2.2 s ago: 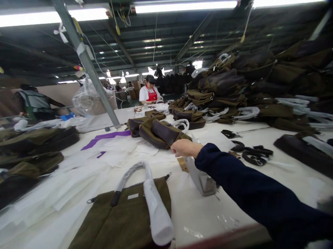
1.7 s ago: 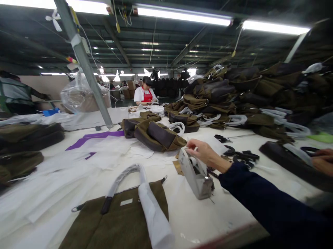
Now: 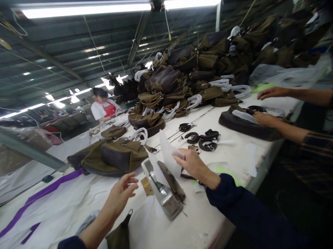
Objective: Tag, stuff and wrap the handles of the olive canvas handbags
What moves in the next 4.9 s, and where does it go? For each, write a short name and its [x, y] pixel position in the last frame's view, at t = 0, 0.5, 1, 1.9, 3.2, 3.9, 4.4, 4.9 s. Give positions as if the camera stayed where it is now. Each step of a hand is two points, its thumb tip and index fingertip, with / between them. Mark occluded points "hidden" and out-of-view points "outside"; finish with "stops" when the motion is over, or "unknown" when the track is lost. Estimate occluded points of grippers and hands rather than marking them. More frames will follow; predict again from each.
small white wrapping sheet: [170, 154] [171, 182] [172, 175] [158, 173] stops
brown kraft hang tag: [147, 186] [147, 186] [147, 186] [147, 186] [146, 187] [141, 189] [66, 202] outside
left hand: [140, 182]/[137, 176] [155, 174]/[172, 162] [164, 176]/[172, 167] [140, 185]/[138, 187] [145, 187]/[145, 191] [143, 195]/[138, 198] [73, 216]/[74, 212] outside
right hand: [175, 157]/[178, 161] [177, 187]/[177, 192] [182, 191]/[176, 187] [193, 199]/[187, 181] [174, 214]/[177, 199] [174, 212]/[176, 200] [166, 220]/[167, 208] outside

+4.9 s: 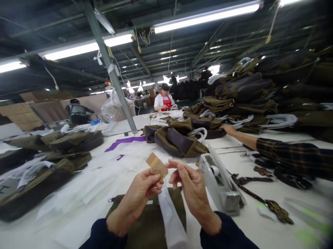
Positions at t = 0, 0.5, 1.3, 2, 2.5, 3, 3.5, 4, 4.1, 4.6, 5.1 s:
olive canvas handbag with wrapped handles: [151, 223] [151, 223] [145, 233] [147, 236] [146, 236] [143, 244] [142, 245] [141, 243] stops
brown kraft hang tag: [157, 166] hidden hidden hidden hidden [131, 221] [129, 220] [130, 216] [131, 216] [135, 215] [136, 214]
left hand: [163, 175]/[161, 175] [133, 190]/[130, 192] [129, 196]/[134, 192] [133, 196]/[133, 198] [128, 199]/[125, 201] [128, 198]/[123, 205] [126, 208]/[125, 207] [124, 210]/[124, 212] [124, 209]/[124, 210] [127, 206]/[127, 207] [128, 206]/[127, 207]
right hand: [180, 165]/[170, 163] [148, 176]/[151, 178] [142, 195]/[143, 195] [139, 201]/[140, 200] [140, 198]/[141, 197] [130, 200]/[127, 197] [129, 203]/[130, 205] [127, 196]/[128, 199] [124, 196]/[125, 200] [129, 201]/[131, 202] [132, 204]/[132, 204]

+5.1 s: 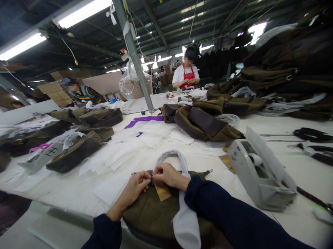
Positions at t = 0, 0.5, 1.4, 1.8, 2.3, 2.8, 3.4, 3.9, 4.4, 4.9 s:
olive canvas handbag with wrapped handles: [164, 212] [164, 212] [167, 209] [170, 208] [167, 205] [166, 203] [171, 161] [186, 158] [192, 167] [185, 182]
left hand: [152, 180]/[150, 180] [152, 181]/[151, 181] [149, 178]/[149, 179] [167, 182]/[161, 190] [148, 173]/[146, 169] [146, 168]/[143, 169] [144, 178]/[144, 179] [165, 163]/[165, 143] [173, 149]/[174, 155] [175, 158]/[175, 162]
right hand: [155, 178]/[155, 178] [156, 180]/[155, 179] [171, 162]/[170, 159] [195, 176]/[192, 176] [195, 177]/[197, 174] [196, 168]/[197, 165] [207, 159]/[206, 160] [222, 167]/[221, 168] [231, 176]/[222, 172] [198, 194]/[200, 198]

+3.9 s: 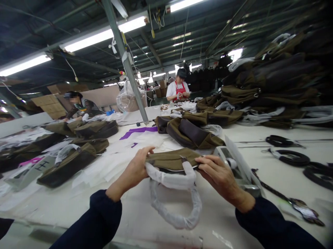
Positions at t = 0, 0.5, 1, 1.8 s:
olive canvas handbag with wrapped handles: [173, 163] [177, 170] [173, 185] [171, 189]
left hand: [156, 169]/[155, 151] [162, 156]/[163, 161] [163, 163]/[163, 166] [166, 164]/[165, 170]
right hand: [201, 169]/[200, 170] [205, 174]/[199, 172] [184, 195]/[185, 199] [191, 167]/[186, 174]

